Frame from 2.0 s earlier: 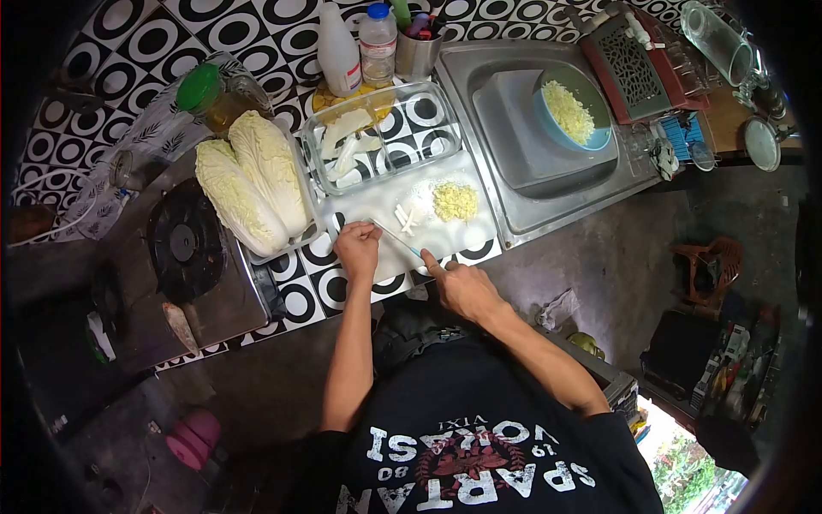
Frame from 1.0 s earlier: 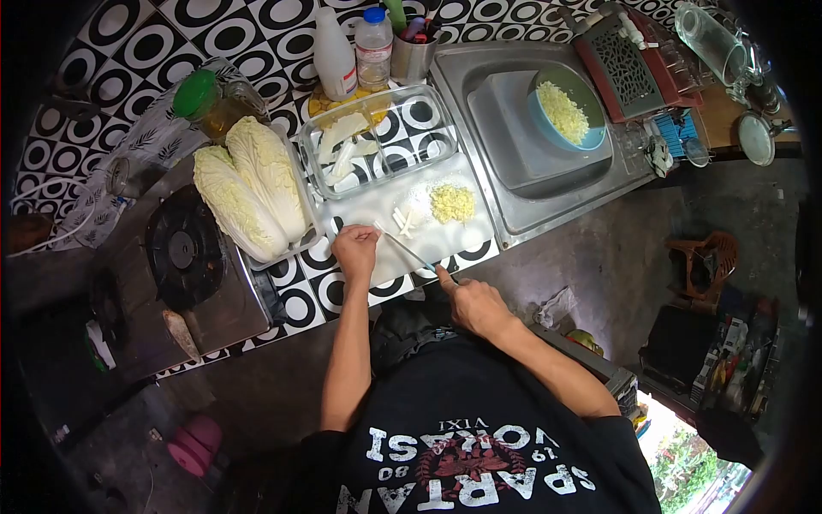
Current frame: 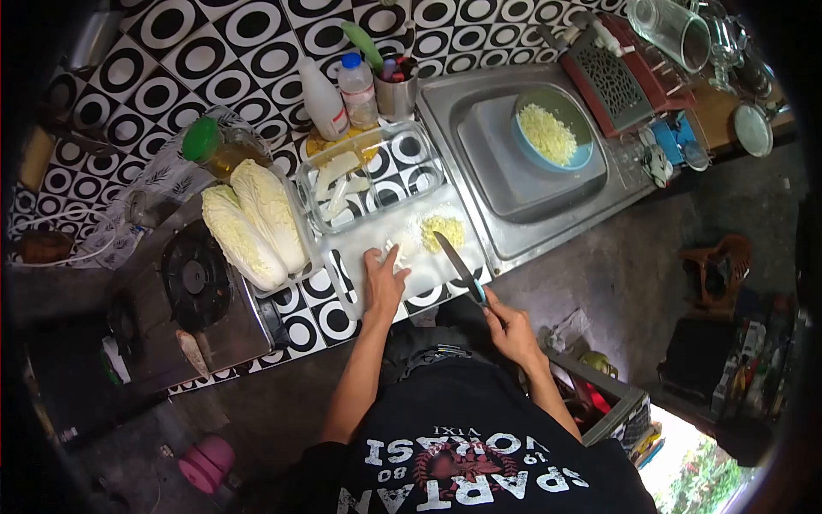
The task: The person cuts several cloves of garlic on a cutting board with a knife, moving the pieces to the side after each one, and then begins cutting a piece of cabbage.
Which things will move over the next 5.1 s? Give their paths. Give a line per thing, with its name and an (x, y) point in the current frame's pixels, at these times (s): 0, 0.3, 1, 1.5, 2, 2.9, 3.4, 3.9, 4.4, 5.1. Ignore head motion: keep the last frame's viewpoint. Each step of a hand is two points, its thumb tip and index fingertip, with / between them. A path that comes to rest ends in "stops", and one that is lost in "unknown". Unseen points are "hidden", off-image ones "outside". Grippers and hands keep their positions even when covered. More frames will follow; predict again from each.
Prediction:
knife with a blue handle: (467, 278) (469, 258) (441, 255) (439, 265) (433, 273) (429, 271) (429, 268) (429, 275) stops
bunch of white cabbage stem strips: (392, 254) (375, 239) (398, 254) (415, 265) (412, 271) stops
left hand: (406, 273)/(392, 246) (386, 250)/(379, 238) (410, 276)/(403, 264) (415, 272)/(414, 270) stops
right hand: (488, 313)/(486, 288) (491, 283)/(484, 260) (464, 273)/(453, 251) (453, 284)/(462, 287) (443, 299)/(453, 299) (439, 294)/(448, 293) (439, 290)/(446, 290) (438, 297)/(445, 297) (443, 309)/(451, 307) (438, 307)/(446, 306)

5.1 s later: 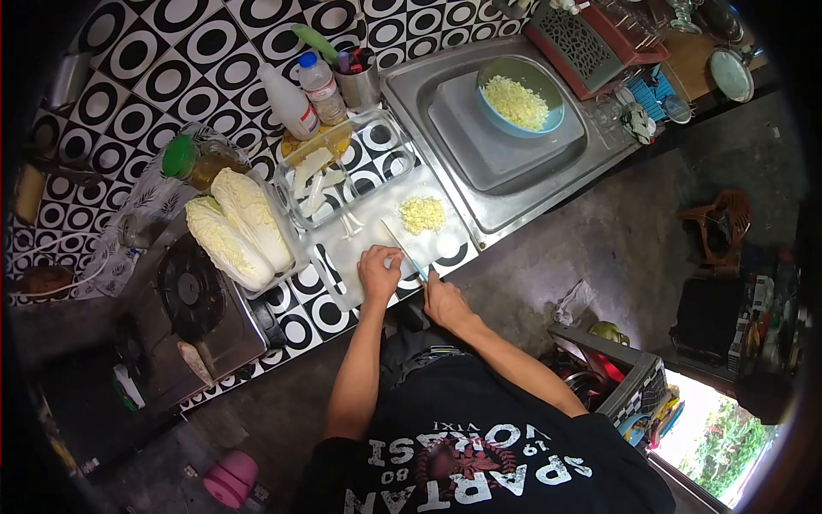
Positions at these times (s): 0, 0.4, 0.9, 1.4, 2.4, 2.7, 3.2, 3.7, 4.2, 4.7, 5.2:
right hand: (425, 287)/(434, 286) (418, 275)/(427, 275) (420, 284)/(429, 282) (428, 287)/(435, 283) (414, 275)/(424, 269) (420, 287)/(431, 282) (423, 290)/(429, 286) (425, 293)/(433, 292) (415, 278)/(424, 278) (419, 286)/(427, 285) (419, 284)/(428, 284)

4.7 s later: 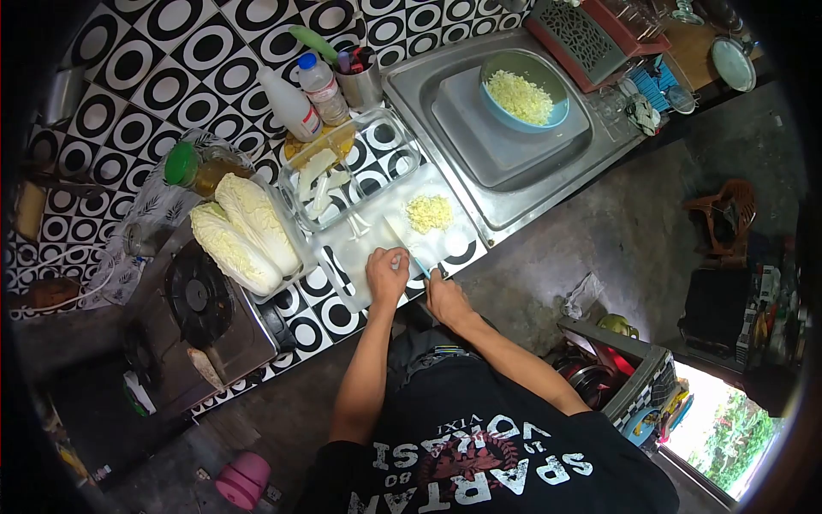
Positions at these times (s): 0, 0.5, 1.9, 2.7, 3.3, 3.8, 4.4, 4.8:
knife with a blue handle: (415, 258) (417, 259) (416, 261) (419, 274) (441, 239) (438, 233) (434, 218) (438, 224)
thin white cabbage stem strip: hidden hidden hidden hidden (353, 228) (353, 228) (355, 233) (385, 246)
left hand: (404, 259)/(405, 254) (405, 258)/(404, 255) (403, 258)/(403, 256) (380, 262)/(384, 254) (390, 262)/(389, 257) (361, 246)/(353, 238) (357, 241)/(349, 240) (383, 255)/(378, 249)
right hand: (428, 285)/(437, 284) (428, 284)/(437, 283) (428, 286)/(436, 284) (433, 295)/(441, 291) (451, 259)/(459, 259) (456, 250)/(462, 250) (455, 228)/(455, 232) (456, 232)/(458, 236)

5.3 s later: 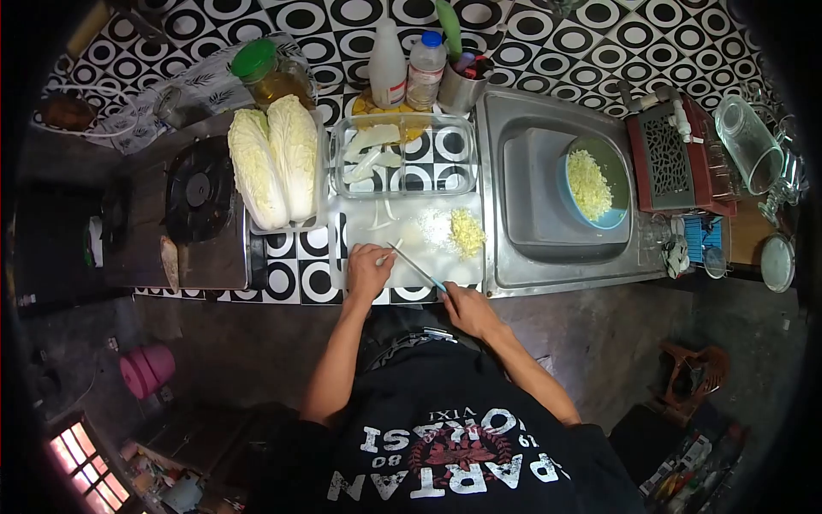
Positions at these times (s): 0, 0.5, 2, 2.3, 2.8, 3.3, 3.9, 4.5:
knife with a blue handle: (430, 278) (428, 276) (463, 255) (456, 263) (441, 284) (441, 283) (468, 281) (467, 274)
thin white cabbage stem strip: (390, 251) (383, 267) hidden hidden hidden hidden hidden hidden
thin white cabbage stem strip: (376, 218) (376, 218) (381, 214) (396, 245) (400, 263) (383, 256) hidden hidden
left hand: (393, 257)/(389, 252) (386, 268)/(383, 263) (379, 222)/(371, 221) (401, 247)/(397, 244) (406, 262)/(405, 256) (389, 254)/(385, 257) (417, 252)/(413, 245) (398, 213)/(385, 208)
right hand: (445, 295)/(448, 291) (446, 302)/(451, 293) (468, 277)/(471, 278) (465, 286)/(467, 286) (454, 306)/(462, 306) (451, 305)/(460, 303) (470, 301)/(473, 302) (471, 294)/(474, 297)

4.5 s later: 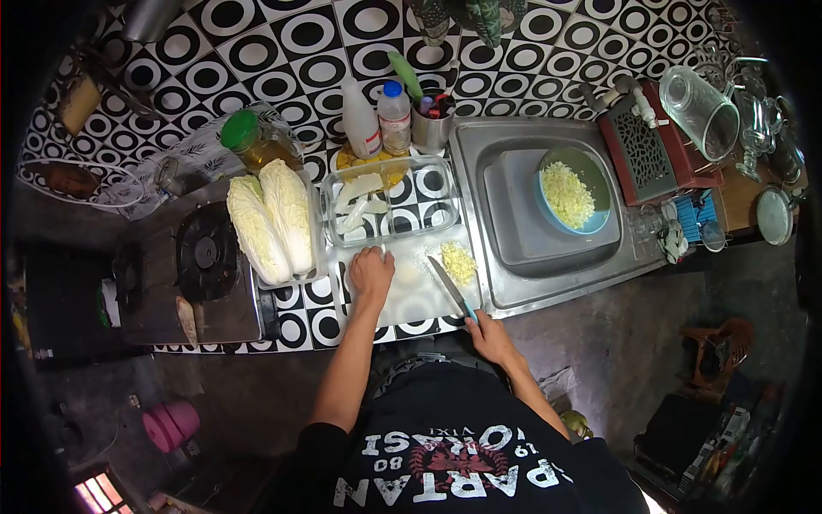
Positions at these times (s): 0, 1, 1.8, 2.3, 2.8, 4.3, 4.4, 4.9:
knife with a blue handle: (462, 302) (438, 307) (468, 301) (463, 298) (455, 305) (461, 295) stops
thin white cabbage stem strip: (383, 251) (409, 293) hidden hidden hidden hidden hidden hidden
left hand: (391, 255)/(379, 252) (410, 296)/(405, 290) (401, 277)/(398, 277) (396, 274)/(394, 266) (383, 283)/(381, 278) (414, 286)/(411, 276) (415, 285)/(413, 276) (363, 225)/(358, 214)
right hand: (468, 320)/(473, 322) (449, 325)/(458, 322) (471, 320)/(475, 321) (468, 317)/(472, 320) (462, 323)/(467, 323) (468, 314)/(474, 314) stops

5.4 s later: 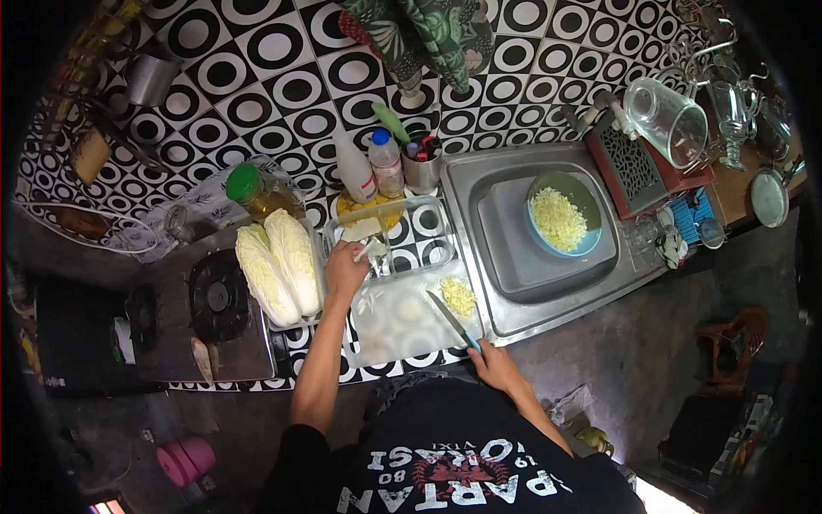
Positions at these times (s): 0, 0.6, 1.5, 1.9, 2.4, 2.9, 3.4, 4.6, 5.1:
knife with a blue handle: (464, 333) (459, 333) (444, 341) (456, 333) (466, 340) (445, 335) (435, 338) (436, 331) (431, 336)
long white piece of cabbage stem: (365, 251) (417, 309) (418, 317) (422, 316) (427, 315) (421, 326) stops
left hand: (366, 257)/(360, 250) (421, 317)/(416, 305) (416, 329)/(412, 323) (428, 327)/(420, 320) (435, 320)/(420, 311) (428, 336)/(413, 319) (426, 334)/(419, 319) (421, 328)/(414, 323) (421, 327)/(415, 322)
right hand: (472, 347)/(477, 347) (466, 353)/(472, 353) (460, 362)/(463, 353) (460, 352)/(467, 351) (472, 357)/(478, 357) (448, 352)/(455, 353) (443, 358)/(450, 360) (448, 359)/(452, 352) (440, 359)/(447, 356)

